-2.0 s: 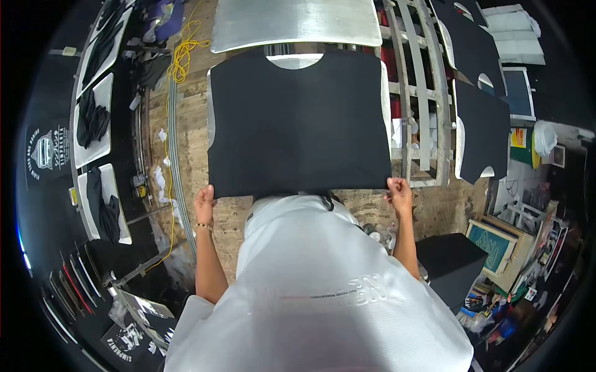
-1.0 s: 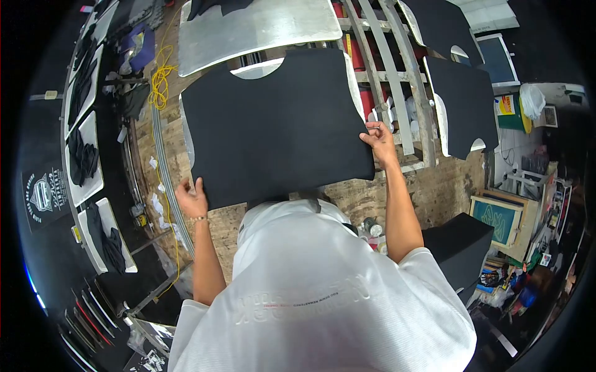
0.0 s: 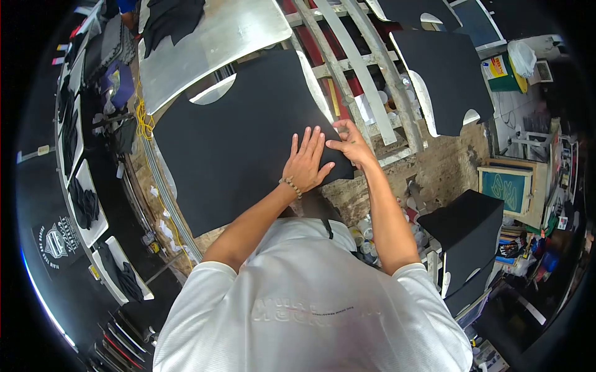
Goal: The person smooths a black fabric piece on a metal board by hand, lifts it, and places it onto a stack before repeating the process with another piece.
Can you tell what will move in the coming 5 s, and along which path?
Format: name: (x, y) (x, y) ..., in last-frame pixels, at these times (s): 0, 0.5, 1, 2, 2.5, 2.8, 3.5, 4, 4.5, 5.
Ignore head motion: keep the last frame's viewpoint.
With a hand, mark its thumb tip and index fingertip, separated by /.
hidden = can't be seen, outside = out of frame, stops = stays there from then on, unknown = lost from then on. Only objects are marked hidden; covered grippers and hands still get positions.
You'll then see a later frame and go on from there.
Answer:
black fabric shirt panel: (172, 20) (172, 20) (172, 20) (172, 20) (172, 20) (172, 20) (148, 17) (127, 56) (115, 6) (95, 45)
left hand: (333, 162)/(321, 133) (338, 162)/(327, 130) (351, 167)/(341, 134) (207, 180)/(185, 169) (169, 217)/(165, 206) (142, 237)/(141, 234) (124, 71)/(128, 60) (180, 5)/outside outside (115, 7)/(120, 3)
right hand: (329, 140)/(335, 125) (338, 136)/(345, 123) (352, 157)/(357, 140) (284, 147)/(295, 120) (220, 160)/(232, 139) (215, 144)/(232, 132) (178, 14)/(195, 7) (164, 28)/(185, 29) outside outside

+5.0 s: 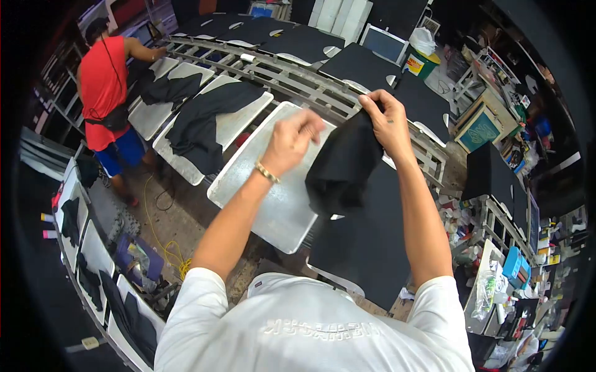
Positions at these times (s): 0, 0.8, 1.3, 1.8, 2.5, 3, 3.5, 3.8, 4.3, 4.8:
black fabric shirt panel: (345, 166) (402, 227) (348, 173) (458, 246) (328, 197) (318, 197) (317, 179) (314, 176) (313, 174) (315, 182)
left hand: (326, 129)/(321, 126) (417, 142)/(408, 142) (184, 68)/(161, 46) unknown
right hand: (364, 95)/(366, 100) (406, 201)/(410, 162) (462, 112)/(450, 104) (549, 116)/(541, 99) (361, 249)/(350, 242) (309, 257)/(305, 250) (302, 194)/(304, 203) (306, 193)/(304, 196) (309, 194)/(310, 196) (297, 227)/(296, 223)

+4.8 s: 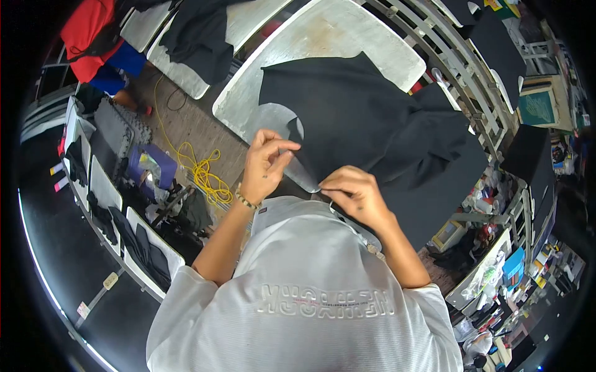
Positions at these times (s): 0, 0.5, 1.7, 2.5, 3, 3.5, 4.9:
black fabric shirt panel: (365, 123) (354, 134) (342, 233) (408, 199) (404, 260) (384, 357) (197, 58)
left hand: (291, 154)/(296, 146) (289, 186)/(281, 174) (293, 248)/(274, 240) (413, 262)/(418, 227) (395, 270)/(396, 262) outside (143, 93)/(147, 74)
right hand: (328, 189)/(327, 184) (307, 207)/(304, 195) (317, 200)/(322, 188) (447, 176)/(436, 187) (424, 240)/(430, 226) (487, 263)/(497, 247) outside

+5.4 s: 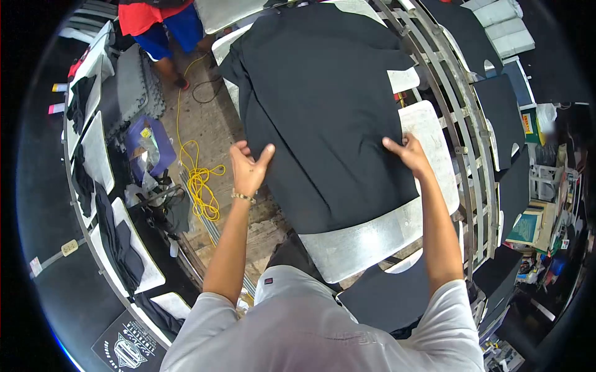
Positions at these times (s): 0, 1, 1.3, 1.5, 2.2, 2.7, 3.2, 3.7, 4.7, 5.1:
black fabric shirt panel: (321, 130) (392, 192) (383, 210) (388, 227) (406, 251) (404, 259) (407, 250) stops
left hand: (271, 145)/(251, 144) (322, 257)/(307, 235) (331, 287)/(323, 279) (335, 296)/(326, 291) (341, 317)/(335, 314) (345, 319)/(340, 317) (345, 317)/(340, 315) (343, 319)/(338, 317) (347, 321)/(342, 319) (348, 321)/(343, 319)
right hand: (387, 136)/(396, 136) (487, 163)/(485, 166) (475, 188)/(473, 190) (476, 197)/(474, 199) (473, 218)/(470, 220) (467, 244)/(462, 234) (464, 236)/(462, 233) (467, 242)/(465, 240) stops

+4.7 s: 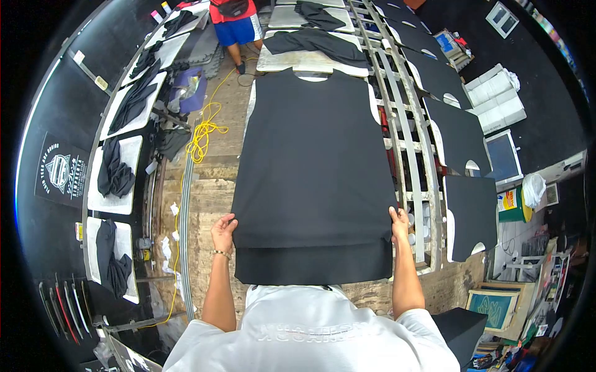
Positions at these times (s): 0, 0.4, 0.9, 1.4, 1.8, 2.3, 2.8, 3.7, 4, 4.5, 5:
black fabric shirt panel: (314, 153) (314, 154) (314, 155) (314, 155) (314, 156) (313, 157) (313, 156) (315, 161) (322, 148) (321, 141) (311, 162)
left hand: (236, 220)/(233, 213) (237, 221)/(233, 215) (237, 223)/(234, 217) (238, 226)/(235, 219) (238, 228)/(235, 220) (238, 229)/(235, 222) (237, 232)/(235, 224) (252, 147)/(255, 150) (294, 66)/(312, 79) (299, 67)/(303, 77) (248, 159)/(244, 165)
right hand: (391, 205)/(390, 208) (391, 207)/(392, 210) (391, 208)/(392, 212) (391, 209)/(392, 213) (391, 211)/(392, 214) (390, 213)/(391, 215) (391, 215)/(392, 218) (390, 221)/(392, 224) (389, 225)/(392, 228) (388, 224)/(394, 226) (386, 165)/(392, 164)

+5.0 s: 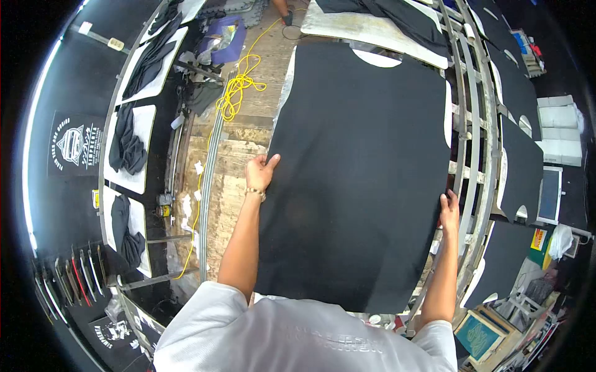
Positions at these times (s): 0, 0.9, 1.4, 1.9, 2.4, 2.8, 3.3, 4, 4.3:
black fabric shirt panel: (356, 172) (356, 171) (358, 169) (355, 169) (355, 165) (357, 156) stops
left hand: (277, 156)/(272, 160) (273, 136)/(265, 131) (269, 122)/(263, 116) (272, 113)/(267, 108) (296, 50)/(289, 54) (306, 36)/(303, 42) (313, 41)/(309, 42) (305, 38)/(300, 39) (305, 45)/(302, 43)
right hand: (442, 194)/(448, 191) (444, 179)/(453, 174) (452, 162)/(458, 158) (450, 166)/(458, 160) (447, 166)/(457, 160) stops

